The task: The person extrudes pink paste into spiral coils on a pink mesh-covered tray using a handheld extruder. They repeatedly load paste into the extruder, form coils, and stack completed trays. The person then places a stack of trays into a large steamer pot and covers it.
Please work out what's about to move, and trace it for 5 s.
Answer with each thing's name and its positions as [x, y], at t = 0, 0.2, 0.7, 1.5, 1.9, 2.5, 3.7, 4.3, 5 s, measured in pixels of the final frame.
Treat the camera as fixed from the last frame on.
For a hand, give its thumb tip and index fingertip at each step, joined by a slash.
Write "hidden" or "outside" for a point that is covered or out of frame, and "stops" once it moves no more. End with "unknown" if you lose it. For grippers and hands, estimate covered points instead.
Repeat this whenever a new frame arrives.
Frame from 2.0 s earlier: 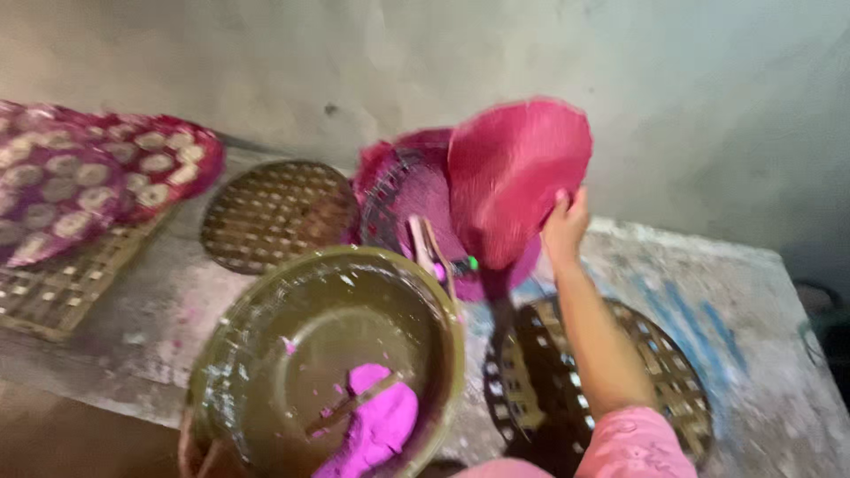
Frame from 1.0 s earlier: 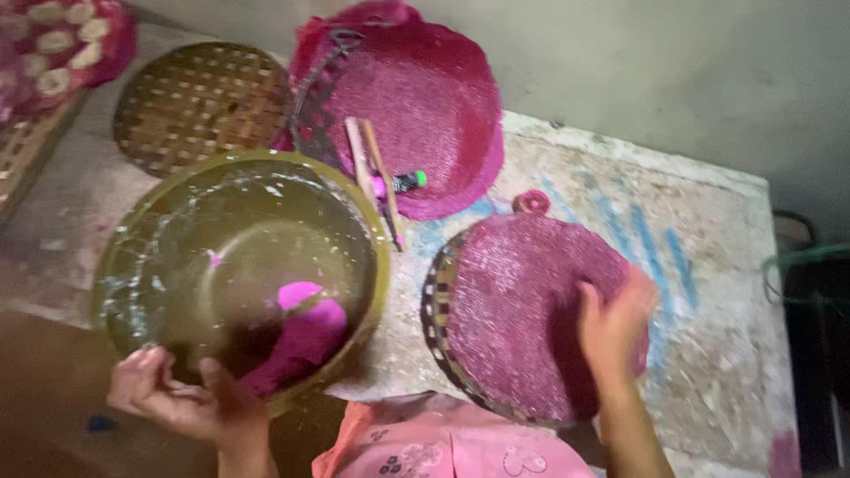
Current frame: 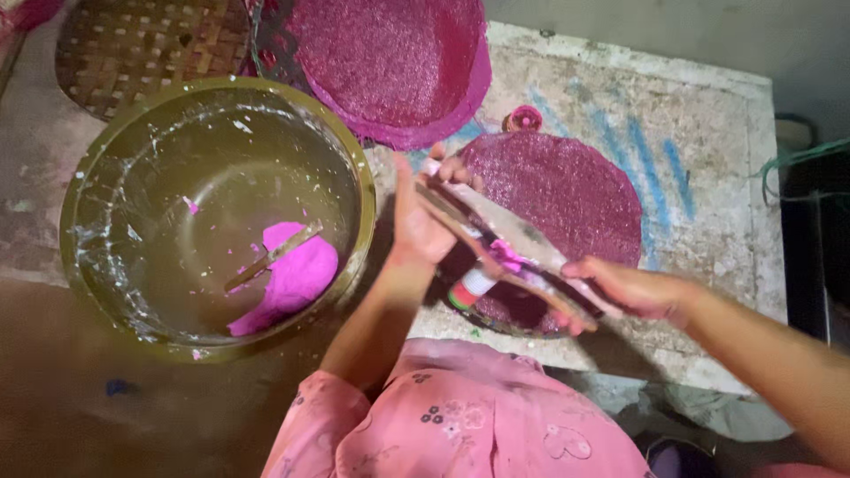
wooden handheld extruder: [507, 250] [514, 237] [501, 228] [510, 203] [492, 288] [468, 297] [358, 207] [302, 221] [160, 253]
thin flat spatula: [272, 258] [272, 258] [272, 258] [272, 258] [272, 258] [272, 258] [272, 258] [272, 258] [268, 225]
pink paste coil: hidden hidden [483, 264] [483, 264] [483, 264] [483, 264] [462, 250] [499, 248] hidden
left hand: [387, 156]/[437, 146] [401, 164]/[431, 182] [382, 162]/[413, 184] [444, 192]/[475, 208] [515, 317]/[537, 287] [390, 280]/[407, 264] [383, 244]/[356, 215] [336, 256]/[309, 215] [205, 267]/[162, 251]
right hand: [564, 261]/[550, 304] [560, 243]/[581, 295] [537, 235]/[550, 252] [555, 218]/[559, 234] [566, 326]/[575, 282] [630, 339]/[643, 314] [464, 264]/[475, 231] [500, 252]/[493, 232] [305, 243]/[250, 224]

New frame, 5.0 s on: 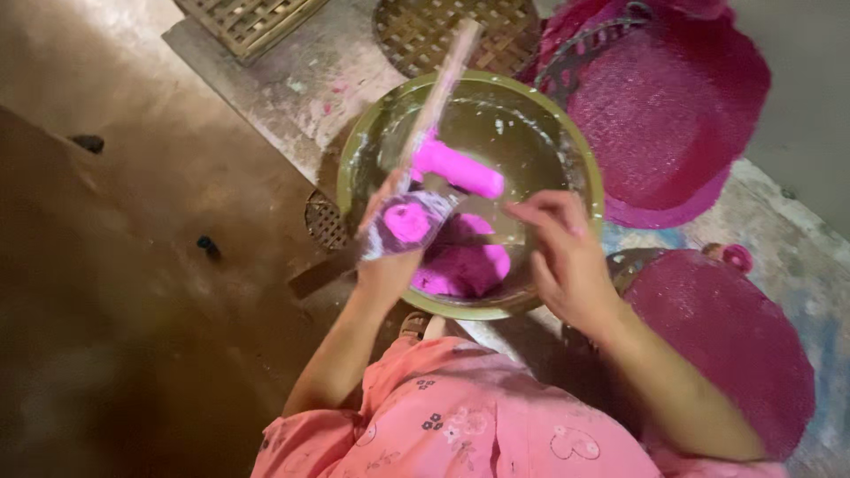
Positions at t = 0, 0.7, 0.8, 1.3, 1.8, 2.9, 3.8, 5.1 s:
wooden handheld extruder: [414, 193] [362, 212] [356, 214] [359, 217] [357, 215] [407, 178] [446, 192] [423, 124]
thin flat spatula: [481, 216] [476, 189] [462, 180] [474, 201] [488, 220] [521, 246] hidden [465, 180]
left hand: [434, 221]/[424, 193] [394, 235]/[390, 219] [389, 240]/[388, 223] [389, 239]/[388, 224] [390, 233]/[386, 217] [418, 194]/[405, 156] [444, 234]/[454, 193] [428, 156]/[413, 98]
right hand: [541, 256]/[517, 218] [514, 203]/[503, 187] [498, 196]/[488, 181] [490, 210]/[496, 198] [520, 226]/[508, 222] [558, 255]/[534, 240] [487, 239]/[478, 222] [486, 206]/[481, 180]

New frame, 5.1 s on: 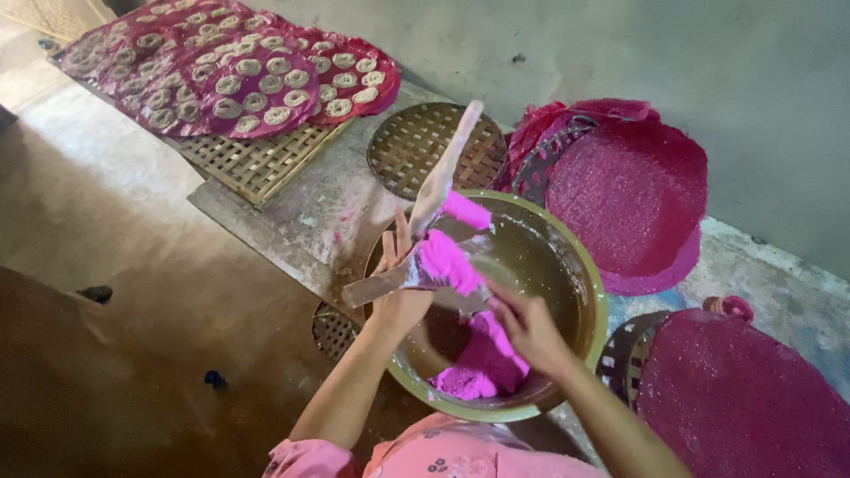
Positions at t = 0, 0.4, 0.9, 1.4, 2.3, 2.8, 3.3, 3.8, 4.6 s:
wooden handheld extruder: [428, 242] [418, 235] [677, 424] [781, 459] [744, 436] [755, 428] [738, 410] [752, 433] [724, 355]
thin flat spatula: [471, 281] [473, 361] stops
left hand: [436, 267]/[416, 223] [433, 281]/[429, 265] [650, 446]/[653, 409] outside/[760, 460] [639, 332]/[656, 336] [648, 322]/[668, 330] [654, 347]/[672, 373] [670, 372]/[688, 353] [619, 265]/[649, 283]
right hand: [497, 303]/[487, 280] [509, 339]/[502, 305] [778, 463]/[797, 398] outside outside [813, 467]/outside [812, 453]/outside [831, 475]/outside [774, 388]/[769, 433]

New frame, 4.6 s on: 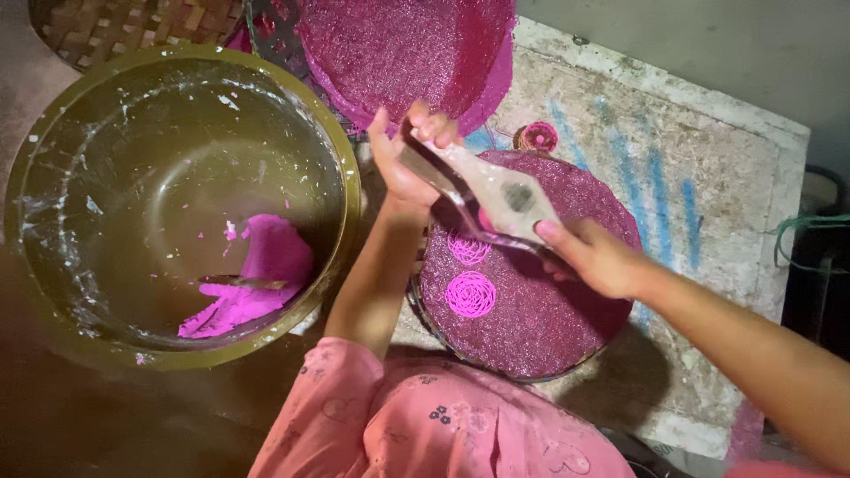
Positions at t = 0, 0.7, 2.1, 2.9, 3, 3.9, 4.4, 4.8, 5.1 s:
wooden handheld extruder: [502, 202] [524, 199] [532, 162] [575, 139] [586, 151] [582, 151] [598, 147] [614, 139] [585, 178]
left hand: [380, 117]/[414, 135] [458, 161]/[488, 188] [423, 65]/[453, 95] [487, 144]/[485, 113] [491, 139]/[497, 119] [496, 52]/[517, 86] [531, 73]/[562, 105] [550, 128]/[550, 125] [572, 238]/[571, 187]
right hand: [548, 226]/[552, 267] [566, 219]/[559, 247] [571, 180]/[571, 217] [610, 170]/[603, 200] [622, 180]/[609, 214] [622, 174]/[614, 200] [637, 171]/[631, 199] [647, 171]/[642, 198] [625, 228]/[619, 242]

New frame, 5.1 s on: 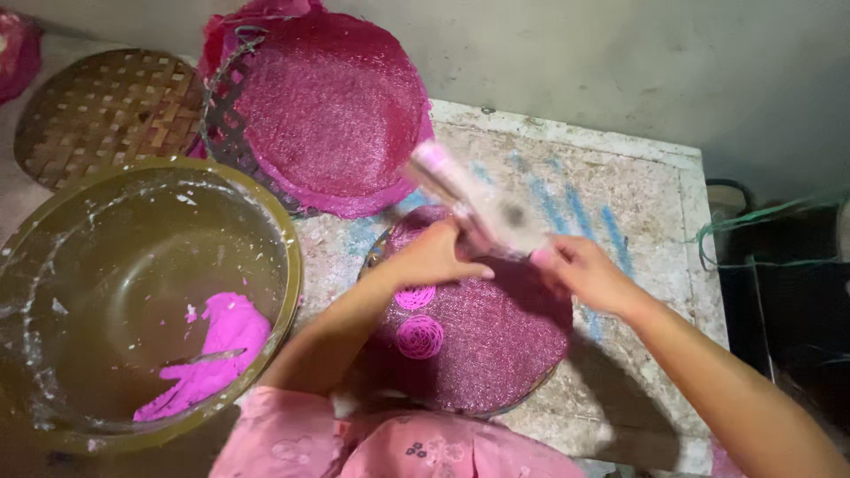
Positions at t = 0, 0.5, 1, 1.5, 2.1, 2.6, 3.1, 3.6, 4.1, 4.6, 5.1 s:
wooden handheld extruder: [494, 219] [355, 473] [154, 370] [116, 322] [96, 326] [72, 288] [104, 311] [120, 309] [140, 315] [56, 292] [120, 297]
thin flat spatula: [206, 358] [206, 358] [216, 358] [224, 357] [167, 265] [158, 289] [201, 310] [101, 329] [121, 340] [199, 304] [202, 293]
left hand: [491, 271]/[486, 228] outside/[337, 477] [108, 430]/[164, 394] [135, 363]/[137, 350] [99, 388]/[113, 376] [111, 331]/[122, 321] [65, 314]/[80, 291] [151, 341]/[146, 313] [145, 330]/[155, 311] [93, 305]/[50, 272] [103, 300]/[61, 257]
right hand: [536, 255]/[539, 269] [401, 477]/[421, 444] [256, 303]/[212, 289] [251, 349]/[266, 332] [196, 275]/[167, 250] [176, 302]/[161, 277] [215, 314]/[218, 307] [139, 341]/[102, 322] [132, 348]/[107, 338] [203, 321]/[172, 297] [193, 302]/[208, 293]

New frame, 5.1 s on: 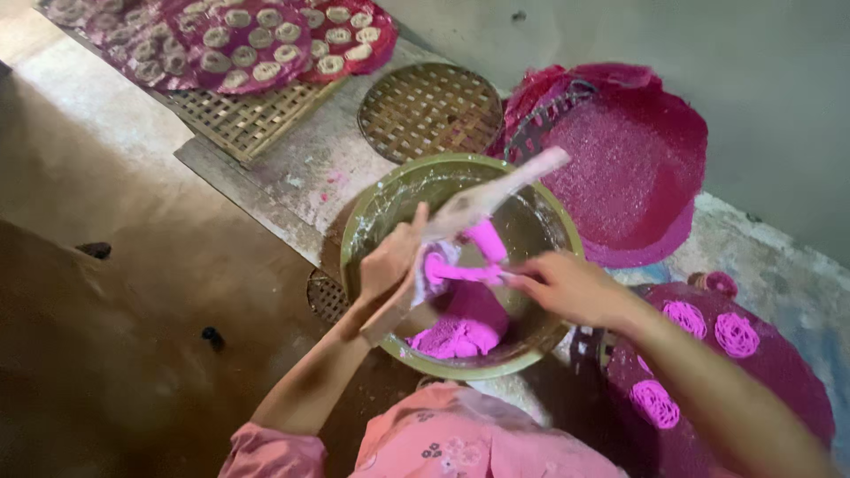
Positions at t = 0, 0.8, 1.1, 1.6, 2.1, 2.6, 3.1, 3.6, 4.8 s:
wooden handheld extruder: [438, 252] [404, 250] [406, 237] [633, 402] [740, 454] outside outside [785, 477] [773, 463]
thin flat spatula: [485, 275] [457, 278] [466, 332] stops
left hand: [428, 249]/[417, 207] [411, 267]/[410, 235] [413, 289]/[418, 270] [590, 424]/[610, 396] [717, 476]/[710, 448] [751, 376]/[816, 367] [716, 342]/[738, 349] [722, 336]/[736, 347] [756, 354]/[791, 359]
right hand: [509, 283]/[508, 279] [518, 302]/[509, 288] [517, 318]/[499, 288] [733, 446]/[764, 366] outside/[838, 436] outside outside outside outside

